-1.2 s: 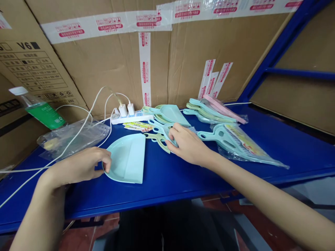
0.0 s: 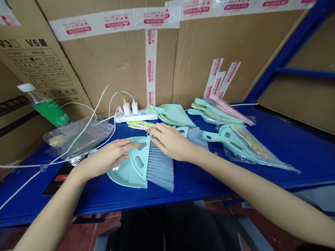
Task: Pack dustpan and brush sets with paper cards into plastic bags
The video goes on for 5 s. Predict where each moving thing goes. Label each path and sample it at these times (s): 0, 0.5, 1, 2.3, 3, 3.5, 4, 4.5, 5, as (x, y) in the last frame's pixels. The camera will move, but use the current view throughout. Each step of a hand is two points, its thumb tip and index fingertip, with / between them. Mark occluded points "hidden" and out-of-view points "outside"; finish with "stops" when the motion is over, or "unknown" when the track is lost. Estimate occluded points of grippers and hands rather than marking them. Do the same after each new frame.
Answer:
light blue dustpan: (128, 168) (125, 166) (127, 167) (139, 163) (138, 162) (148, 164) (157, 164) (157, 165) (161, 165)
light blue hand brush: (143, 160) (132, 165) (144, 163) (139, 154) (136, 158) (143, 160) (154, 161) (154, 162) (157, 163)
left hand: (129, 154)/(144, 146) (116, 160)/(130, 154) (129, 161)/(141, 155) (126, 152)/(134, 149) (123, 171)/(128, 155) (134, 175)/(135, 156) (143, 172)/(145, 156) (139, 150)/(146, 149) (140, 151)/(143, 150)
right hand: (151, 140)/(149, 141) (162, 145)/(152, 142) (170, 141)/(163, 138) (160, 148)/(155, 141) (158, 155)/(152, 148) (162, 148)/(158, 144) (159, 151)/(154, 144) (159, 158)/(150, 144) (154, 172)/(143, 150)

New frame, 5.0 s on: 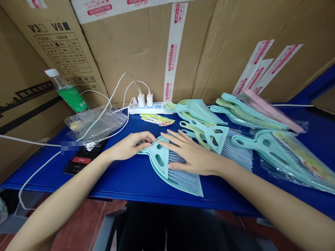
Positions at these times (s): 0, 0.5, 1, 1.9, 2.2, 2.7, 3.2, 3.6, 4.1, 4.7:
left hand: (152, 144)/(154, 144) (152, 147)/(150, 152) (150, 147)/(150, 152) (152, 149)/(153, 153) (154, 149)/(152, 155) (153, 150)/(151, 155) (152, 148)/(143, 155) (151, 150)/(138, 155) (149, 150)/(136, 155) (146, 150)/(134, 156)

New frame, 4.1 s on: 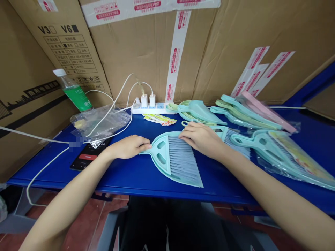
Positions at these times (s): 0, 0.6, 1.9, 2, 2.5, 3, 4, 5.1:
light blue dustpan: (173, 158) (170, 158) (171, 158) (171, 158) (171, 158) (171, 157) (171, 157) (179, 152)
light blue hand brush: (170, 155) (167, 155) (167, 155) (167, 156) (168, 155) (167, 154) (167, 155) (175, 150)
yellow printed paper card: hidden (161, 120) (169, 141) (171, 146) (176, 159) (181, 160) (181, 159) (189, 157)
left hand: (154, 147)/(141, 152) (150, 147)/(139, 153) (154, 147)/(141, 153) (153, 147)/(142, 153) (153, 147)/(141, 152) (153, 148)/(141, 153) (157, 143)/(145, 150) (159, 139)/(155, 146)
right hand: (180, 136)/(179, 142) (175, 121)/(172, 126) (171, 153)/(168, 158) (171, 165)/(168, 166) (172, 170)/(164, 142) (178, 173)/(167, 142) (178, 167)/(167, 140) (173, 160)/(166, 136)

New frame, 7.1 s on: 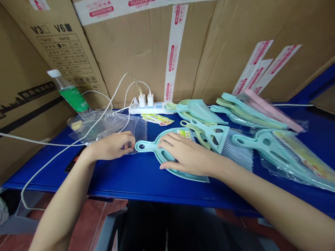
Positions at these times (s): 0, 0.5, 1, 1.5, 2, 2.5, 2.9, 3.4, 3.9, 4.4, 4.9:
light blue dustpan: (177, 155) (177, 156) (174, 151) (171, 154) (170, 156) (171, 152) (170, 148) (167, 147) (167, 146) (167, 143) (166, 143)
light blue hand brush: (173, 153) (173, 153) (170, 149) (167, 152) (167, 153) (167, 150) (166, 147) (163, 146) (164, 145) (163, 142) (162, 142)
yellow printed paper card: (185, 137) (185, 137) (184, 139) (185, 164) (185, 158) (183, 152) (182, 150) (173, 145) (174, 143) (174, 140) (171, 140)
clear plastic bag: (120, 130) (120, 132) (126, 140) (130, 145) (130, 145) (129, 147) (128, 148) (128, 146) (128, 146) (135, 140) (149, 139)
left hand: (133, 149)/(131, 152) (135, 138)/(137, 131) (131, 142)/(136, 138) (139, 147)/(143, 143) (147, 150)/(148, 142) (147, 149)/(146, 145) (146, 149)/(145, 146) (144, 148)/(143, 144) (144, 147)/(147, 142) (148, 142)/(155, 135) (154, 142)/(162, 135)
right hand: (158, 169)/(160, 154) (155, 171)/(166, 163) (156, 161)/(166, 163) (162, 148)/(163, 147) (181, 136)/(182, 128) (178, 139)/(181, 125) (179, 137)/(172, 132) (176, 144)/(169, 128) (175, 146)/(169, 134) (176, 143)/(170, 130) (173, 144)/(168, 131)

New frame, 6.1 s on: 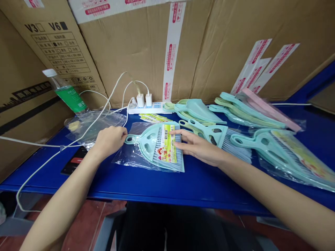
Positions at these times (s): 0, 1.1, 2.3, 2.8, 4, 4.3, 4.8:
light blue dustpan: (160, 146) (158, 145) (158, 144) (158, 145) (146, 146) (144, 146) (143, 146)
light blue hand brush: (157, 144) (154, 143) (155, 139) (154, 143) (143, 144) (141, 144) (139, 144)
yellow printed paper card: (166, 144) (167, 141) (167, 143) (165, 144) (154, 144) (151, 145) (150, 145)
clear plastic bag: (143, 146) (146, 145) (148, 140) (147, 145) (148, 148) stops
left hand: (124, 135)/(123, 139) (133, 131)/(136, 130) (163, 163)/(161, 162) (117, 133)/(123, 131) (114, 140)/(116, 137) (115, 140)/(123, 135) (112, 138)/(122, 138)

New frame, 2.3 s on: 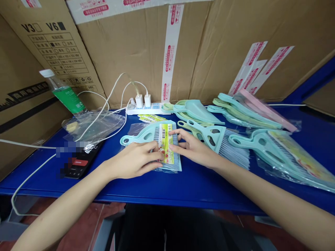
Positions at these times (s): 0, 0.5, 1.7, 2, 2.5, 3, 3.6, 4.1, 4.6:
light blue dustpan: (158, 145) (157, 146) (145, 147) (143, 147) (142, 147) (142, 147) (143, 148) (146, 151) (149, 152)
light blue hand brush: (154, 140) (153, 144) (142, 145) (140, 145) (138, 145) (139, 145) (140, 146) (142, 149) (146, 148)
yellow printed paper card: (166, 144) (164, 145) (153, 145) (150, 146) (149, 146) (149, 146) (150, 147) (151, 151) (154, 152)
clear plastic bag: (147, 141) (146, 146) (147, 149) (147, 149) (146, 149) (146, 149) (147, 151) (150, 156) (152, 157)
left hand: (162, 164)/(160, 163) (116, 135)/(122, 132) (113, 142)/(115, 138) (114, 141)/(121, 136) (111, 139)/(121, 139) (117, 137)/(124, 136) (119, 138)/(126, 139) (127, 138)/(134, 136) (128, 137)/(138, 133)
right hand: (167, 147)/(167, 136) (168, 147)/(168, 132) (170, 149)/(167, 136) (171, 151)/(167, 137) (171, 151)/(167, 137) (172, 150)/(166, 140) (181, 143)/(169, 145) (178, 145)/(174, 152) (183, 153)/(183, 161)

